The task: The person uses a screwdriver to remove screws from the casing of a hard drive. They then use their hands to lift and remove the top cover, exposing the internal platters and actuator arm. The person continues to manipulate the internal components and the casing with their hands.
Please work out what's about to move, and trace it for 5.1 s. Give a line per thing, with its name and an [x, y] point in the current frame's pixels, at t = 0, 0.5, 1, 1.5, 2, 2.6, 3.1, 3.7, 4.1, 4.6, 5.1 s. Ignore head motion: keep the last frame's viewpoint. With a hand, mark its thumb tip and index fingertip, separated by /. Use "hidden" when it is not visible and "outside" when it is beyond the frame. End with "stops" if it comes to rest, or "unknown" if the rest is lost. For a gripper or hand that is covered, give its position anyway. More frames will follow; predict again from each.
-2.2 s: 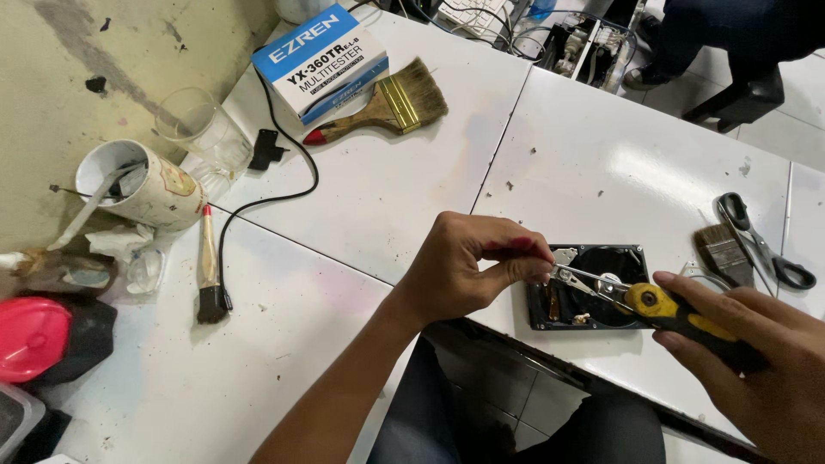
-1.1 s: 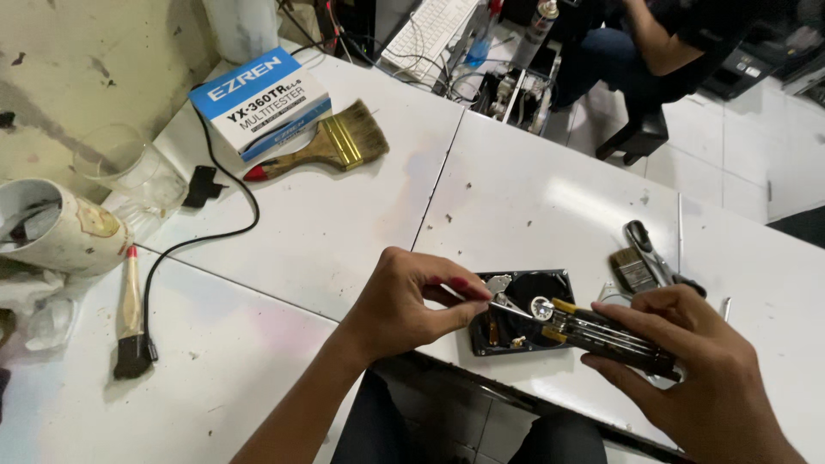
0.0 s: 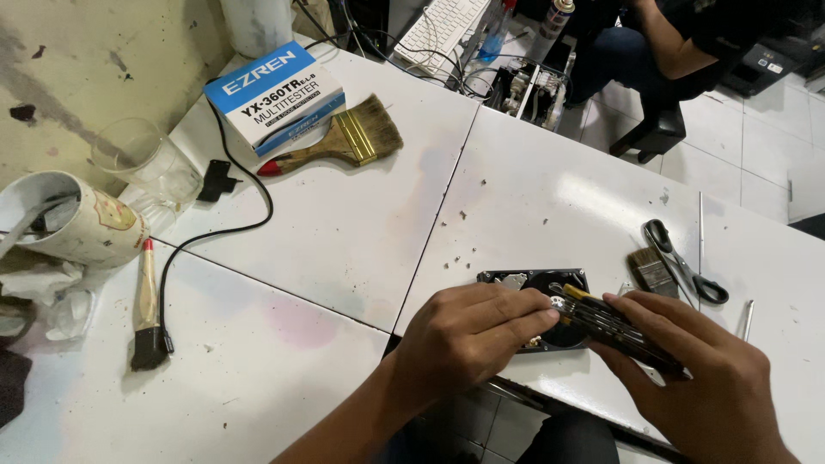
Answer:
yellow and black folding screwdriver set: [615, 331] [631, 339] [655, 342] [652, 348] [621, 367] [607, 325] [578, 231] [549, 240] stops
left hand: [537, 317]/[555, 313] [527, 301]/[542, 301] [515, 298]/[514, 276] [522, 311]/[522, 284] [541, 331]/[560, 326] [518, 303]/[522, 275] [490, 278]/[491, 262] [492, 279]/[493, 245] [498, 286]/[501, 264] [503, 292]/[502, 279] [502, 293]/[502, 279]
right hand: [595, 354]/[613, 298] [609, 361]/[627, 301] [632, 360]/[648, 304] [629, 368]/[644, 308] [595, 392]/[588, 341] [595, 342]/[600, 309] [565, 239]/[585, 219] [501, 280]/[494, 275] [524, 298]/[522, 290] [513, 313]/[510, 306] [508, 314]/[505, 306]

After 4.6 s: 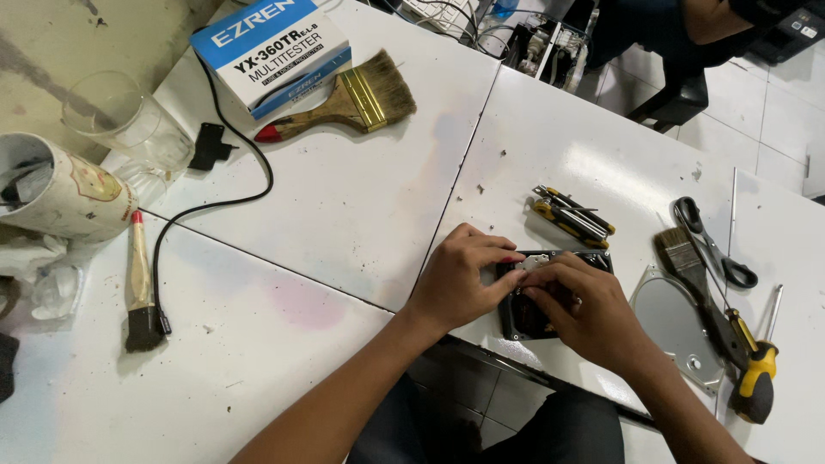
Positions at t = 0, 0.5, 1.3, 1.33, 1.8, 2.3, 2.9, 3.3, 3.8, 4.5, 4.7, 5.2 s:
yellow and black folding screwdriver set: [572, 218] [572, 218] [572, 218] [572, 218] [572, 218] [572, 218] [572, 218] [572, 223] [617, 311] [615, 331] [611, 329] [628, 318]
left hand: [521, 272]/[521, 258] [520, 272]/[520, 258] [520, 271]/[520, 254] [521, 271]/[520, 254] [521, 271]/[521, 255] [522, 272]/[521, 255] [520, 270]/[519, 253] [542, 259]/[536, 226] [628, 333]/[624, 325] [600, 299]/[590, 286] [589, 286]/[579, 275] [581, 284]/[564, 261]
right hand: [531, 294]/[528, 287] [525, 295]/[522, 287] [521, 293]/[517, 285] [520, 293]/[516, 285] [531, 300]/[516, 290] [532, 301]/[519, 291] [573, 240]/[595, 203] [561, 236]/[583, 200] [590, 316]/[618, 272] [568, 332]/[601, 283] [564, 338]/[598, 286] [666, 292]/[600, 299]

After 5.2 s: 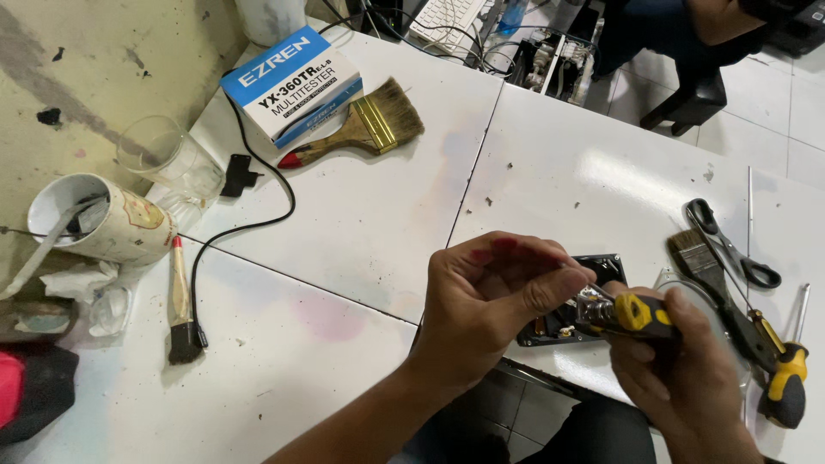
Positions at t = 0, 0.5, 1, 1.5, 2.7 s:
yellow and black folding screwdriver set: [634, 317] [604, 305] [591, 311] [596, 320] [650, 296]
left hand: [578, 284]/[562, 263] [590, 300]/[553, 214] [590, 291]/[544, 205] [580, 277]/[560, 234] [560, 265]/[540, 214]
right hand: [674, 291]/[610, 300] [631, 281]/[584, 271] [635, 294]/[552, 314] [648, 298]/[567, 324] [619, 319]/[637, 258]

